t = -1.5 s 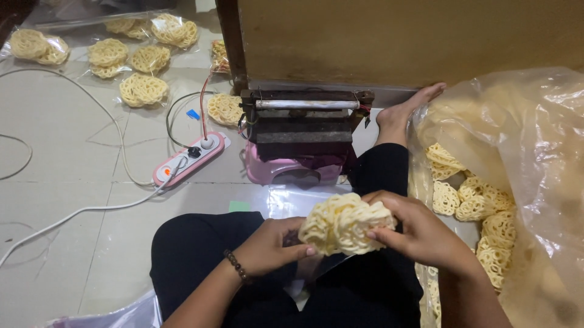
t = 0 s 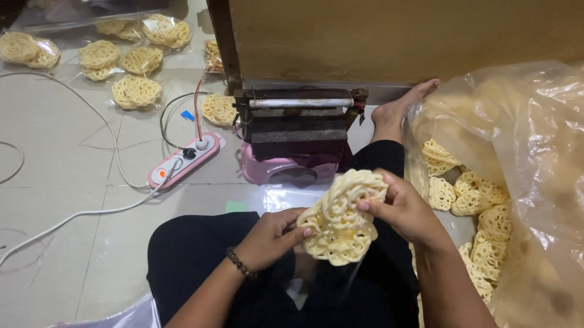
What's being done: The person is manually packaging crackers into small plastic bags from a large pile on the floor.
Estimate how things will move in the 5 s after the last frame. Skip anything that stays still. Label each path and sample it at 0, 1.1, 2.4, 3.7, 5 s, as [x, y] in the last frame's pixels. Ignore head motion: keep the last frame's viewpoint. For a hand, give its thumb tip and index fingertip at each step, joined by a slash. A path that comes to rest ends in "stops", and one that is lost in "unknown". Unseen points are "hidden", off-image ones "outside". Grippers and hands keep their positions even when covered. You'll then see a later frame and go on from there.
clear plastic cracker bag: [333, 260] [338, 253] [325, 273] [329, 270] [322, 269]
round lattice cracker: [334, 239] [334, 228] [332, 253] [327, 259] [329, 251]
round lattice cracker: [354, 196] [370, 198] [366, 198] [370, 236] [388, 197]
left hand: [309, 233]/[316, 212] [328, 236]/[326, 207] [319, 230]/[323, 214] [331, 255]/[328, 207] [318, 236]/[316, 194]
right hand: [362, 207]/[361, 192] [375, 208]/[372, 183] [386, 203]/[375, 188] [373, 241]/[378, 222] [395, 218]/[396, 193]

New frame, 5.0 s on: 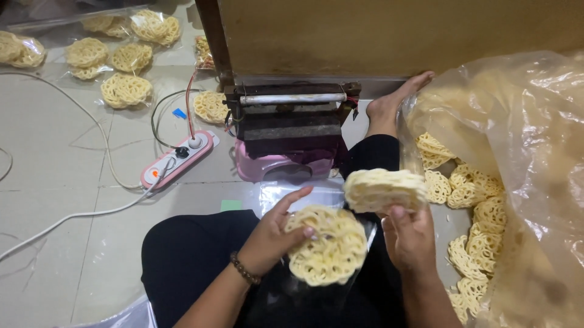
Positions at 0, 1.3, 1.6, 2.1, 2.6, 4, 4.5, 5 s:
clear plastic cracker bag: [319, 264] [313, 276] [316, 278] [305, 281] [299, 280] [299, 227] [309, 237] [305, 213]
round lattice cracker: [326, 246] [309, 288] [309, 291] [304, 291] [299, 289] [299, 242] [310, 251] hidden
round lattice cracker: [385, 190] [343, 228] [351, 208] [315, 253] [302, 253] [305, 208] [310, 222] hidden
left hand: [314, 232]/[312, 188] [304, 280]/[307, 245] [301, 291]/[307, 249] [300, 283]/[305, 255] [296, 264]/[303, 238] [285, 197]/[303, 191] [292, 209]/[294, 203] [265, 201]/[265, 195]
right hand: [392, 211]/[393, 186] [358, 230]/[348, 208] [367, 219]/[359, 198] [336, 258]/[323, 252] [313, 254]/[307, 244] [335, 190]/[329, 189] [347, 193]/[340, 193] [356, 201]/[360, 200]

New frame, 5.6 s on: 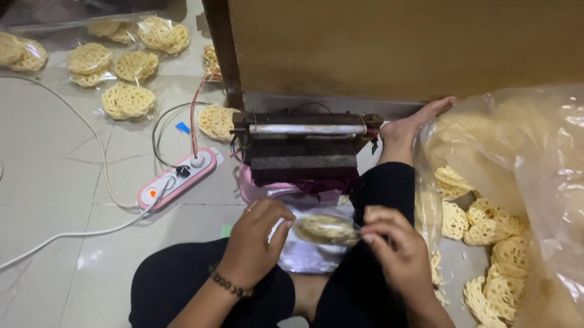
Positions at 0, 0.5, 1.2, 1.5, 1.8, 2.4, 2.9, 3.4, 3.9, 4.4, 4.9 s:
clear plastic cracker bag: [325, 229] [313, 188] [316, 189] [316, 189] [314, 199] [311, 275] [322, 276] [246, 174] [178, 84] stops
left hand: [289, 224]/[291, 219] [279, 141]/[280, 140] [279, 140]/[279, 140] [280, 141]/[279, 141] [278, 154]/[279, 154] [297, 263]/[297, 260] [273, 285]/[277, 281] [233, 300]/[249, 273] [214, 306]/[189, 273] [295, 242]/[291, 216] [278, 230]/[284, 208]
right hand: [367, 235]/[363, 230] [346, 140]/[346, 141] [348, 141]/[347, 140] [348, 141]/[347, 140] [348, 151]/[348, 149] [328, 255]/[323, 252] [400, 262]/[388, 264] [434, 118]/[433, 115] [300, 253]/[300, 203] [479, 313]/[507, 304] [508, 287]/[534, 288]

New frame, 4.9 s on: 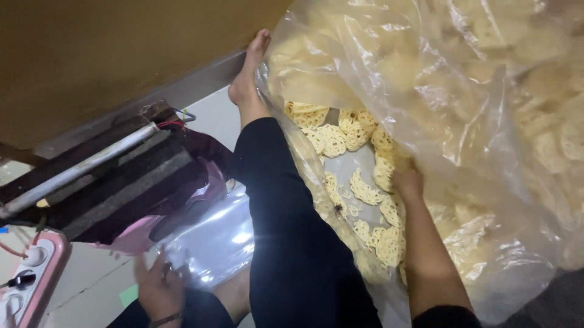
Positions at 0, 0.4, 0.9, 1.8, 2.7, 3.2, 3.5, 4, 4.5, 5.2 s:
clear plastic cracker bag: [196, 255] [179, 316] [250, 315] outside outside [259, 315] [238, 289] outside outside outside
round lattice cracker: hidden hidden outside [241, 268] [253, 313] outside [227, 302] outside outside hidden
round lattice cracker: hidden hidden [360, 187] [360, 187] [360, 187] [358, 178] [365, 150] [249, 322] outside hidden
left hand: [173, 274]/[164, 250] [147, 325]/[138, 310] [226, 315]/[239, 297] outside outside/[196, 314] outside/[247, 324] outside/[212, 288] outside/[249, 310] outside/[238, 311] outside
right hand: [394, 173]/[412, 160] [385, 175]/[399, 154] outside/[276, 322] [260, 277]/[255, 233] outside [348, 165]/[361, 153] [372, 158]/[386, 146] [264, 298]/[250, 276] [248, 313]/[238, 308] outside

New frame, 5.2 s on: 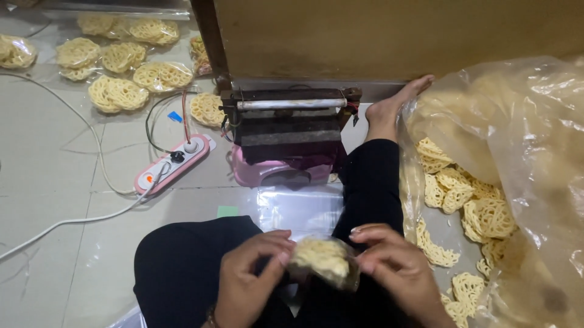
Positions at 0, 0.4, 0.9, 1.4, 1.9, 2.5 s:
clear plastic cracker bag: [323, 261] [312, 256] [304, 155] [299, 152] [291, 156] [282, 228]
left hand: [289, 260]/[289, 257] [269, 240]/[281, 229] [275, 142]/[277, 145] [265, 118]/[265, 117] [259, 129]/[261, 129] [237, 219]/[240, 218]
right hand: [363, 267]/[360, 266] [363, 252]/[358, 248] [345, 133]/[345, 132] [332, 115]/[331, 115] [341, 129]/[339, 126] [348, 202]/[340, 205]

